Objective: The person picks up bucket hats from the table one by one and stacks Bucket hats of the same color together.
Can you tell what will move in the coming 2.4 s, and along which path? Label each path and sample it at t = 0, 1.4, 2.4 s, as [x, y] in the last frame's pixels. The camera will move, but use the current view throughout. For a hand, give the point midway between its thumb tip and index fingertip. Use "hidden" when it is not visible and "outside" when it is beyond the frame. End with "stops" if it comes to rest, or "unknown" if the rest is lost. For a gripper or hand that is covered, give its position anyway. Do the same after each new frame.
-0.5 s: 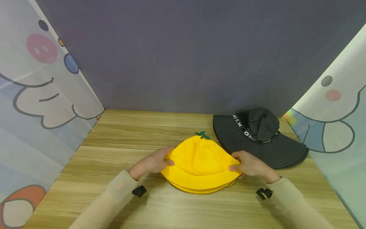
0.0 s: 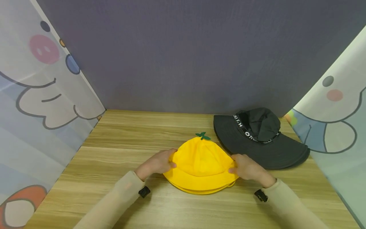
yellow bucket hat with green sprout: [201, 163] [196, 161] [174, 148]
yellow bucket hat: [201, 192] [197, 191] [173, 173]
left hand: [176, 159] [185, 174] [162, 157]
right hand: [231, 168] [216, 176] [189, 158]

